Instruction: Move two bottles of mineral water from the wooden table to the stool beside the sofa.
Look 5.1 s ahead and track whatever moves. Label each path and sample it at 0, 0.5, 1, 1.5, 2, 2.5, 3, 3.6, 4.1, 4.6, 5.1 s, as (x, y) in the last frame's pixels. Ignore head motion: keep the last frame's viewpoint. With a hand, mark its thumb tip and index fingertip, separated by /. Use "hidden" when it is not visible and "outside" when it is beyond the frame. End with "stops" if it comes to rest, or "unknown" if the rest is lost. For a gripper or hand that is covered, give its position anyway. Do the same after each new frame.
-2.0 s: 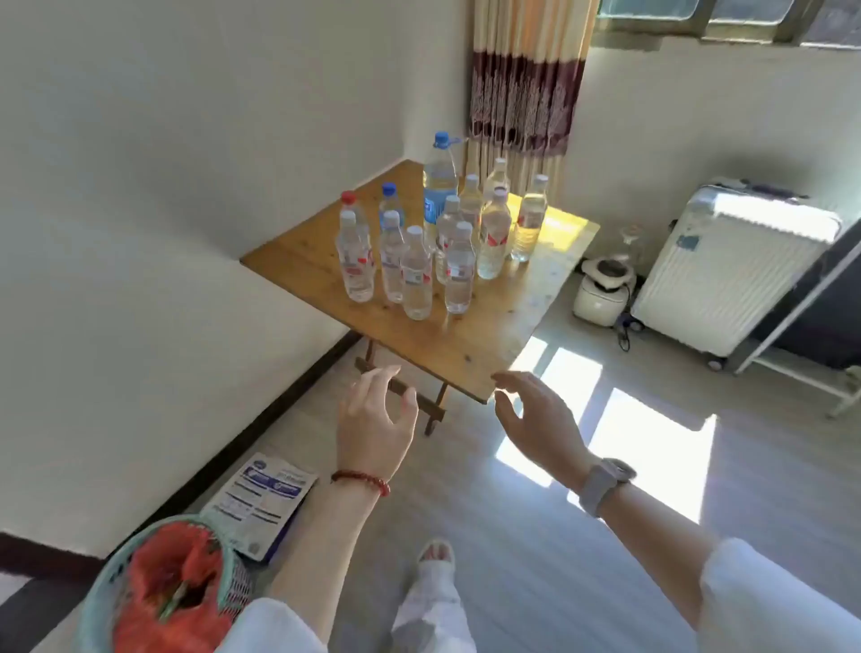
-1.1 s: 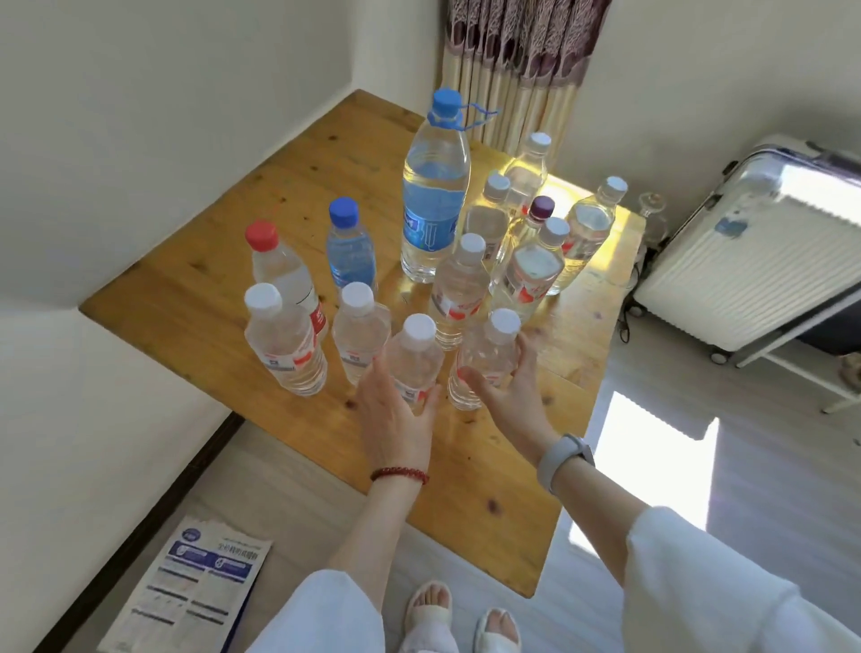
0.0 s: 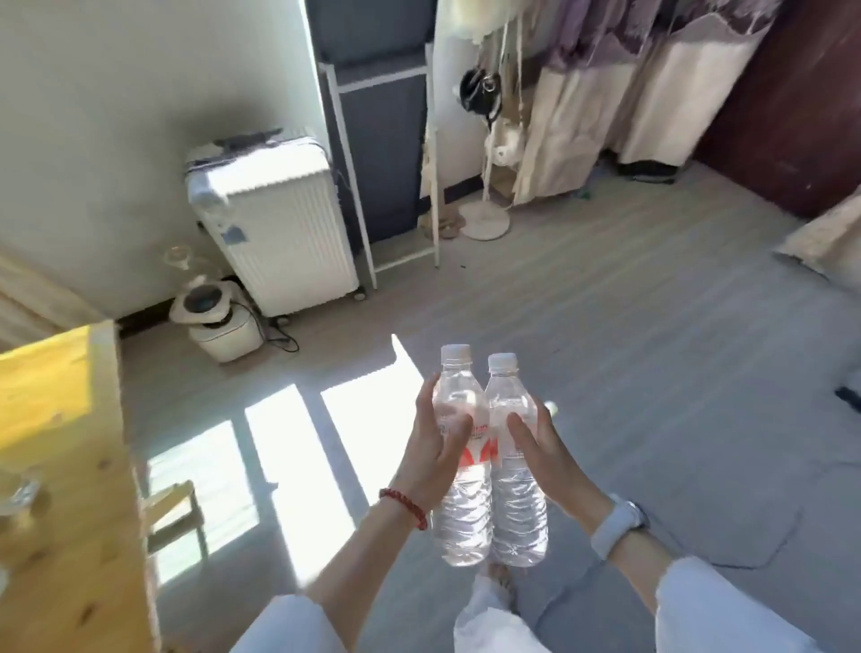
white-capped water bottle: (461, 458) (716, 263) outside outside outside outside outside outside outside outside outside
white-capped water bottle: (515, 460) (767, 309) outside outside outside outside outside outside outside outside outside
left hand: (467, 414)/(442, 372) (747, 258)/(732, 213) outside outside outside outside outside outside outside outside outside
right hand: (507, 411)/(512, 388) (769, 272)/(769, 267) outside outside outside outside outside outside outside outside outside

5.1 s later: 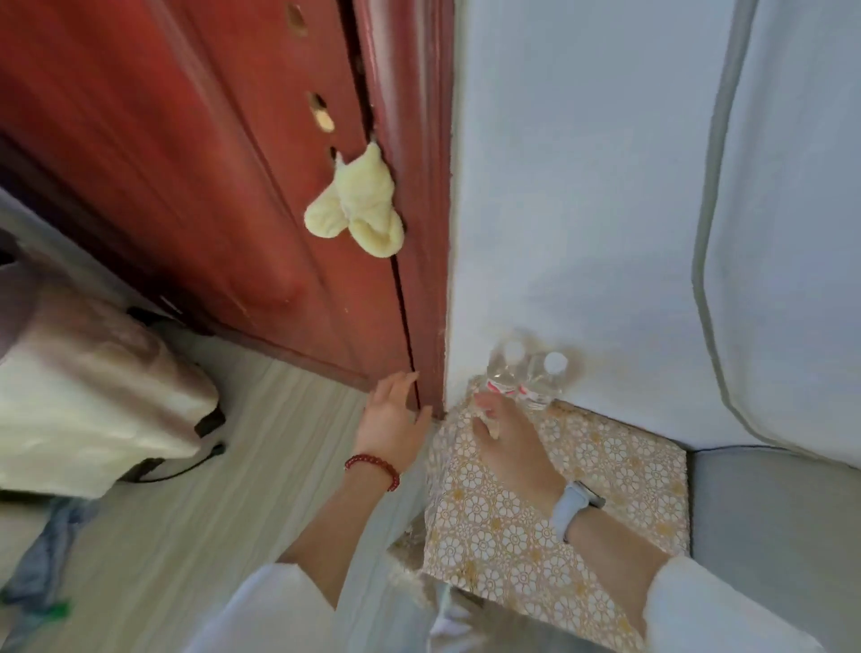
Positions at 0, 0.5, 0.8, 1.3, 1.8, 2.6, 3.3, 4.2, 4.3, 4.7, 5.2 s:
left hand: (418, 408)/(409, 373) outside unknown
right hand: (466, 418)/(461, 394) outside unknown

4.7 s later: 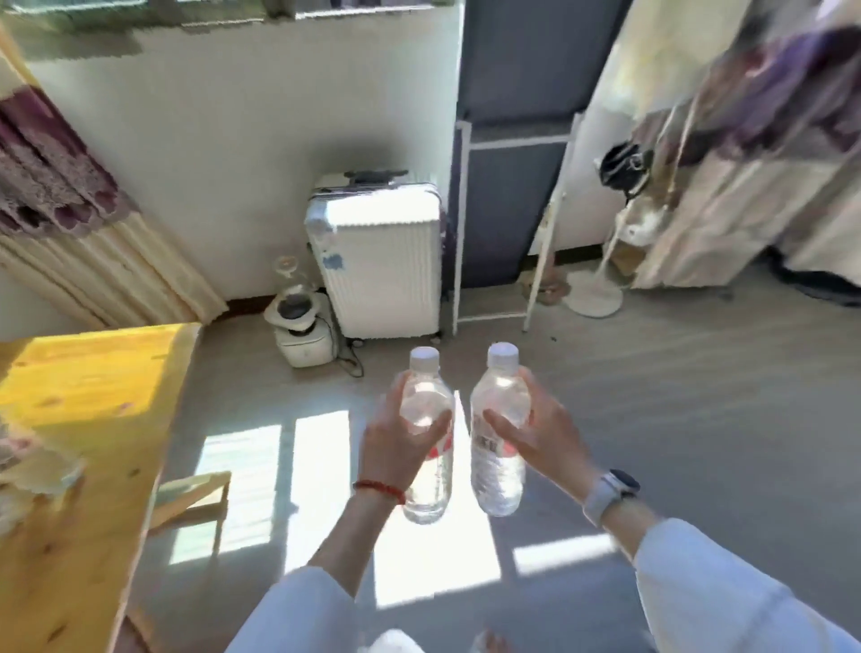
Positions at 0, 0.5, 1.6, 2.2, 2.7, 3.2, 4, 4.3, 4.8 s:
white-capped water bottle: (426, 435) (758, 357) outside outside outside outside outside outside outside
white-capped water bottle: (500, 429) (845, 406) outside outside outside outside outside outside outside
left hand: (453, 414)/(416, 374) (811, 345)/(787, 304) outside outside outside outside outside outside outside
right hand: (487, 408)/(511, 369) (858, 376)/outside outside outside outside outside outside outside outside

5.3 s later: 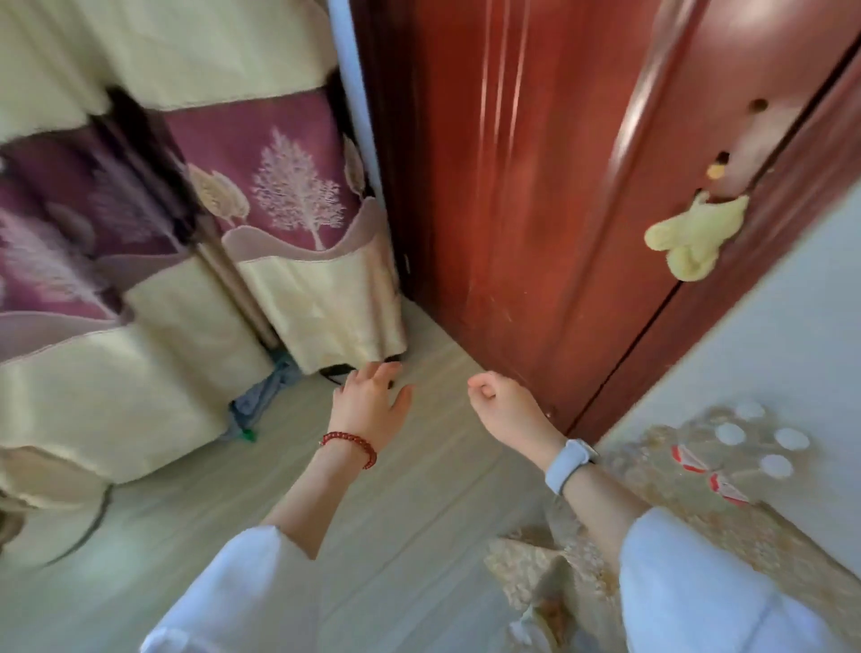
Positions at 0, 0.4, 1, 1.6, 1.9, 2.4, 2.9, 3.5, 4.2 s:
left hand: (398, 385)/(389, 364) outside unknown
right hand: (461, 391)/(456, 387) outside unknown

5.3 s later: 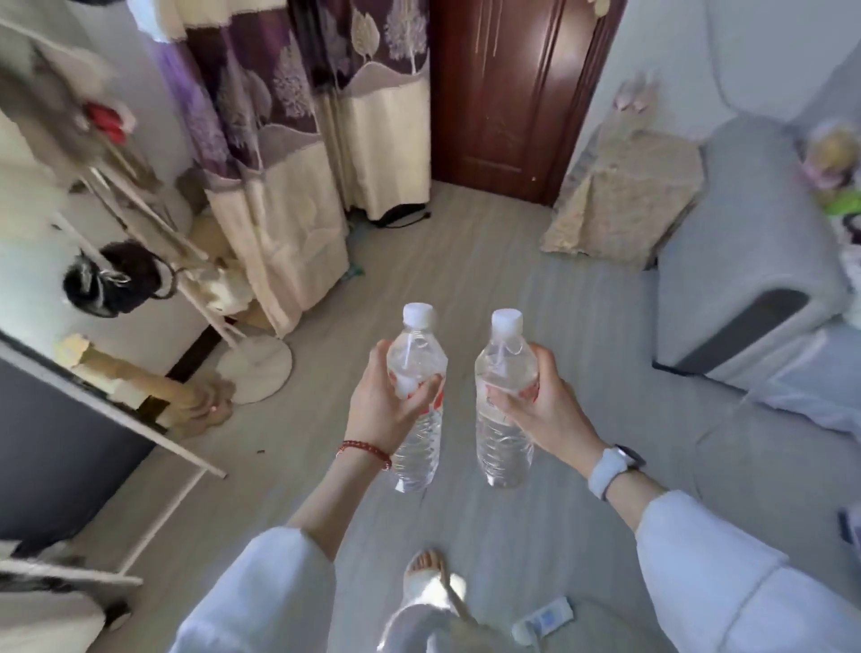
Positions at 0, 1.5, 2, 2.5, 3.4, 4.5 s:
white-capped water bottle: (416, 397) (612, 54) (627, 87) (631, 100) (637, 84) (646, 35)
white-capped water bottle: (506, 399) (649, 69) (654, 89) (649, 100) (653, 84) (659, 34)
left hand: (436, 382)/(398, 349) (617, 65)/(606, 58) (626, 104)/(618, 95) (627, 117)/(626, 105) (634, 102)/(636, 95) (554, 55)/(543, 52)
right hand: (485, 396)/(510, 353) (640, 76)/(662, 70) (640, 101)/(658, 98) (636, 112)/(651, 108) (645, 98)/(651, 96) (574, 52)/(569, 54)

